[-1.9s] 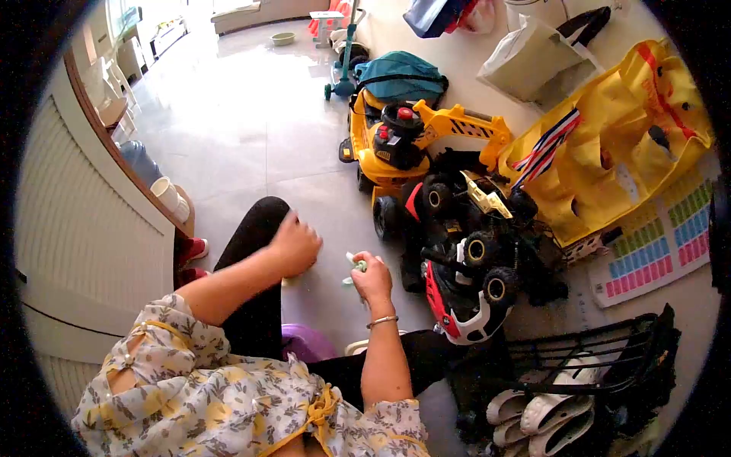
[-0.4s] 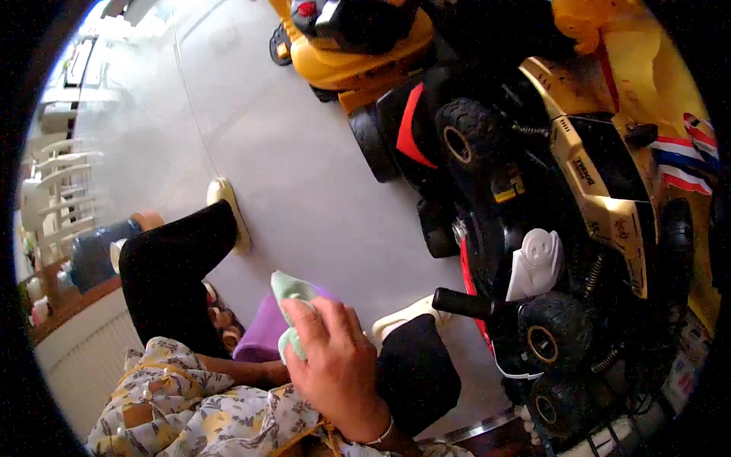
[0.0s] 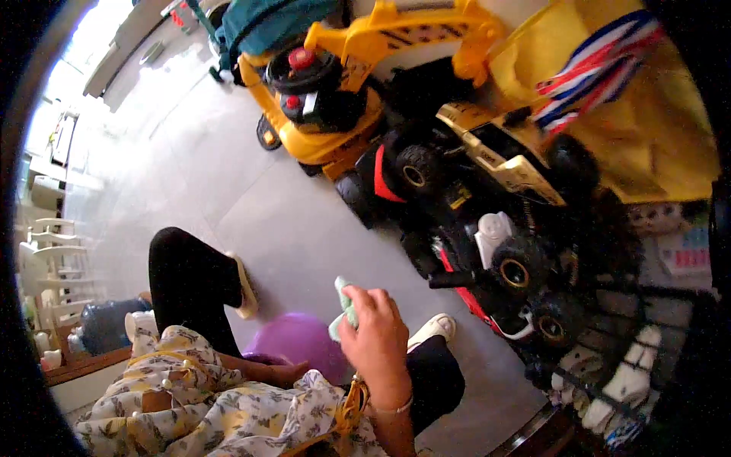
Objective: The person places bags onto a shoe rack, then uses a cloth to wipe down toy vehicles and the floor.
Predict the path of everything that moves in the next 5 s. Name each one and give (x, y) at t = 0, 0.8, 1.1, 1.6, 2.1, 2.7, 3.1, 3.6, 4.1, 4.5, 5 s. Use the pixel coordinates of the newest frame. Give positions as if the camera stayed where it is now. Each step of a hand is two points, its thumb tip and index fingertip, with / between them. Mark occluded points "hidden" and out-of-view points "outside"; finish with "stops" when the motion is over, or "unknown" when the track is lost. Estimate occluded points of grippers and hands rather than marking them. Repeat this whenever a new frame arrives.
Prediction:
light green cloth: (344, 308) outside (336, 418) (319, 400) (303, 427) (314, 423) (323, 452) (317, 446) (311, 441) (306, 436) outside
purple plastic stool: (295, 345) (268, 366) stops
left hand: (311, 387)/(329, 379) (166, 267)/(160, 248) (169, 249)/(169, 244) (178, 226)/(175, 220) (190, 282)/(188, 273) (183, 296)/(185, 294) (192, 344)/(194, 339) (269, 320)/(280, 301) (266, 271)/(276, 281) (249, 351)/(259, 346) (216, 336)/(214, 318)
right hand: (349, 316)/(352, 288) outside (347, 420)/(348, 397) (332, 392)/(335, 390) (301, 413)/(308, 405) (318, 408)/(321, 400) (330, 442)/(336, 435) (368, 362)/(371, 349) (370, 323)/(362, 315) (290, 424)/(304, 416) (318, 456)/(322, 446)

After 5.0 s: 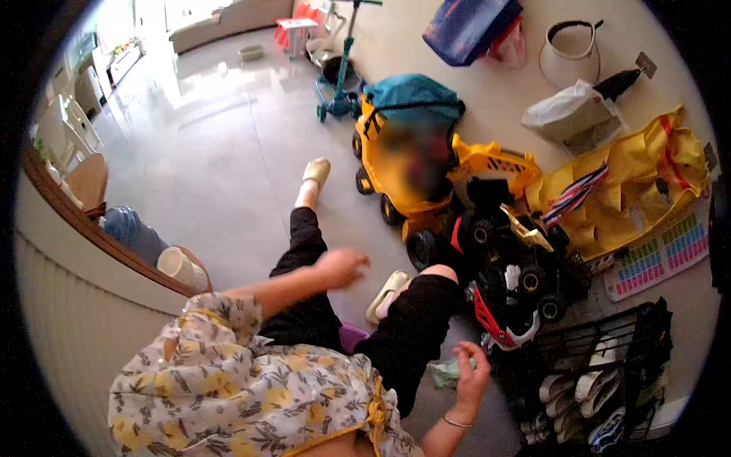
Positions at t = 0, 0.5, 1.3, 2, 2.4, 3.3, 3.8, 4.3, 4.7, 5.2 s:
light green cloth: (448, 372) (443, 297) (414, 262) (398, 174) (398, 174) (392, 170) (422, 168) (440, 177) (450, 182) (441, 174)
teal bag with black straps: (413, 98) (413, 98) (413, 98) (416, 102) (403, 81) (207, 192) stops
yellow ride-on toy excavator: (411, 169) (411, 169) (411, 169) (411, 169) (411, 169) (411, 169) (412, 169) (402, 172) (389, 172) (373, 164)
left hand: (360, 279)/(362, 267) (316, 245)/(317, 241) (331, 260)/(331, 250) (411, 91)/(401, 80) (375, 63)/(369, 65) (194, 178)/(194, 182) (420, 140)/(416, 145) (415, 143)/(413, 148) (396, 146)/(396, 149) (367, 137)/(365, 139)
right hand: (461, 353)/(460, 347) (466, 270)/(460, 269) (427, 227)/(422, 226) (400, 163)/(397, 165) (398, 160)/(395, 163) (393, 153)/(390, 157) (432, 155)/(430, 156) (455, 165)/(456, 167) (467, 169)/(469, 177) (455, 157)/(454, 161)

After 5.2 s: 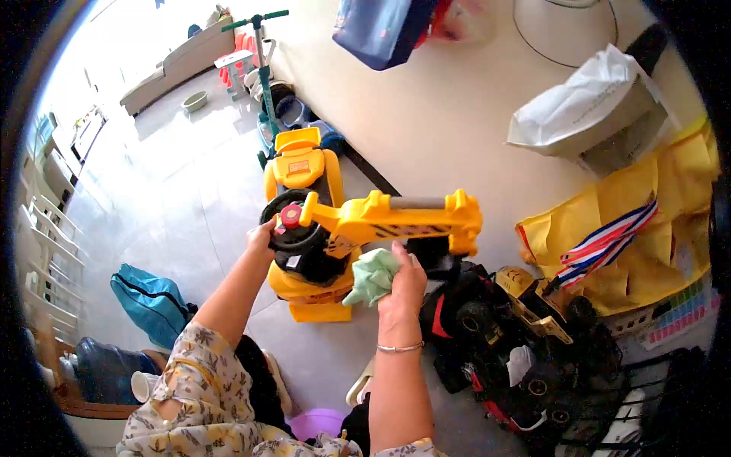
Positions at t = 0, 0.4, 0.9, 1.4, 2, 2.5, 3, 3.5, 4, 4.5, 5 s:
light green cloth: (372, 276) (276, 308) (219, 302) (232, 348) (492, 357) (524, 327) (524, 341) (518, 351) (322, 368) (127, 361) (254, 393)
yellow ride-on toy excavator: (308, 234) (258, 255) (193, 265) (184, 268) (187, 256) stops
gold and black toy truck: (528, 318) (528, 318) (528, 318) (528, 318) (537, 320) (535, 310) (538, 313) (543, 285) (248, 280) (97, 281) (97, 296)
left hand: (273, 220)/(272, 223) (205, 242)/(204, 246) (153, 265)/(155, 265) (128, 264)/(125, 262) (186, 274)/(174, 250) (226, 253)/(215, 228) (244, 263)/(241, 240) (270, 274)/(264, 247) (160, 366)/(163, 308) (159, 379)/(150, 363) (113, 334)/(114, 331)
right hand: (392, 242)/(396, 242) (296, 267)/(298, 264) (211, 264)/(214, 262) (216, 317)/(223, 315) (524, 336)/(520, 329) (565, 324)/(544, 311) (532, 324)/(534, 323) (552, 349)/(533, 332) (291, 293)/(299, 268) (94, 316)/(105, 319) (243, 337)/(234, 338)

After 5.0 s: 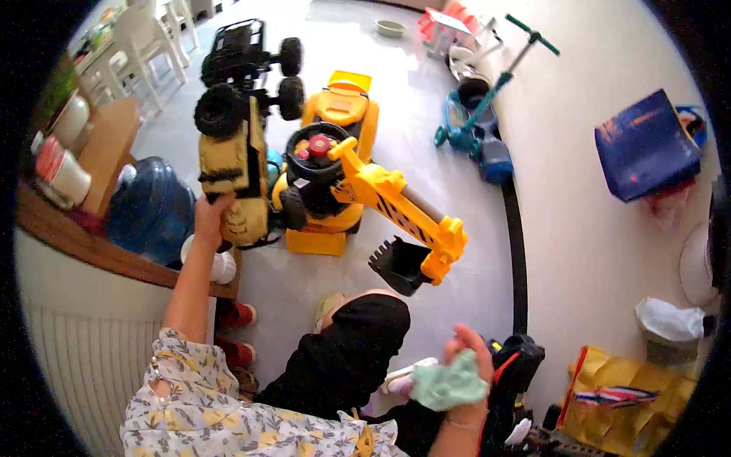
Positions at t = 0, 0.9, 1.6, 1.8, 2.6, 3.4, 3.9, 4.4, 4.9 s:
light green cloth: (448, 383) outside (477, 448) (478, 447) outside outside outside outside outside
gold and black toy truck: (238, 137) (250, 179) (316, 279) (316, 279) (316, 279) hidden hidden hidden hidden
black, red and white ride-on toy motorcycle: (506, 411) (506, 411) (506, 411) (506, 411) (506, 411) (540, 447) stops
tan toy rifle: (561, 448) (561, 448) (561, 448) (561, 448) (561, 448) (563, 449) outside outside outside
left hand: (229, 194)/(227, 189) (240, 175)/(235, 173) (382, 298)/(403, 281) (393, 348)/(406, 336) (445, 406)/(458, 399) outside/(515, 448) (499, 456)/(500, 449) stops
right hand: (474, 336)/(455, 327) outside (502, 446)/(497, 444) (502, 446)/(496, 444) outside (586, 455)/outside outside outside outside

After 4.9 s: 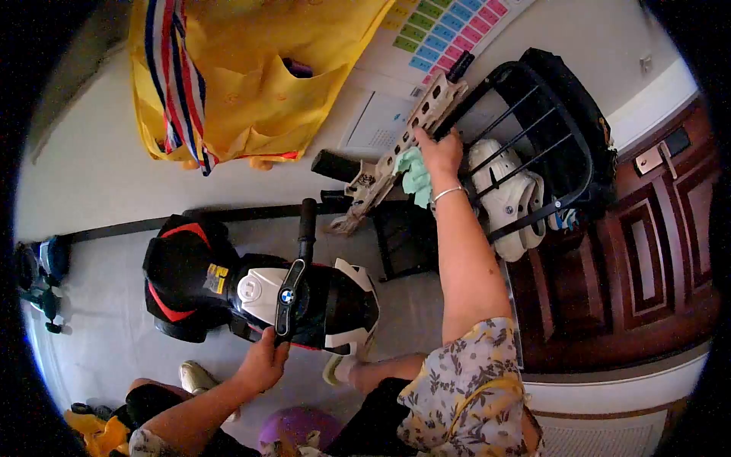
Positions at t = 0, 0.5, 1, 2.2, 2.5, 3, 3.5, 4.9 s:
light green cloth: (415, 174) (378, 159) (403, 160) (397, 172) (405, 179) (406, 184) (393, 212) (342, 341)
black, red and white ride-on toy motorcycle: (257, 291) (256, 290) (255, 295) (257, 292) (256, 292) (255, 288) (261, 295) (230, 286)
tan toy rifle: (394, 160) (377, 150) (399, 164) (398, 161) stops
left hand: (286, 346)/(277, 339) (286, 345)/(277, 342) (286, 345)/(277, 342) (284, 345)/(278, 340) (285, 344)/(280, 340) (285, 344)/(280, 337) (288, 344)/(279, 335) (128, 281)/(123, 269)
right hand: (415, 129)/(447, 125) (383, 114)/(418, 109) (420, 122)/(445, 123) (409, 128)/(439, 134) (409, 134)/(444, 137) (411, 141)/(447, 139) (400, 172)/(413, 171) (339, 293)/(343, 303)

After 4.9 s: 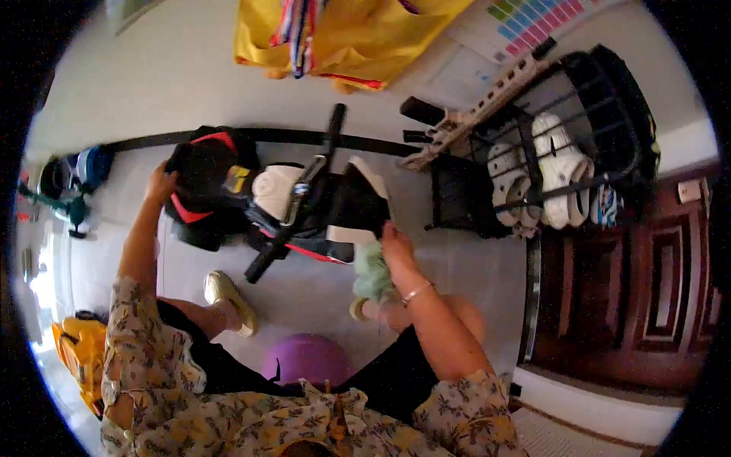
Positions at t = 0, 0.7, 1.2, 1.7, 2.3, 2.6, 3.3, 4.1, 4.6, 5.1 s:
light green cloth: (372, 272) (309, 279) (431, 252) (531, 289) (416, 297) (402, 216) (374, 181) (352, 227) (384, 335) (442, 347)
black, red and white ride-on toy motorcycle: (274, 200) (199, 188) (196, 209) (200, 263) (222, 236) (215, 233) (218, 214) (215, 239) (203, 254) (227, 245)
left hand: (172, 173)/(171, 161) (178, 214)/(175, 175) (161, 236)/(166, 196) (163, 282)/(162, 259) (185, 240)/(186, 229) (183, 254)/(175, 243) (196, 245)/(184, 236) (180, 255)/(169, 241) (169, 246)/(160, 230) (207, 259)/(197, 241)
right hand: (384, 221)/(384, 236) (313, 221)/(292, 233) (463, 241)/(450, 222) (557, 299)/(552, 275) (418, 285)/(417, 285) (390, 214)/(398, 215) (367, 185)/(369, 179) (348, 241)/(341, 236) (396, 342)/(394, 333) (429, 357)/(434, 354)

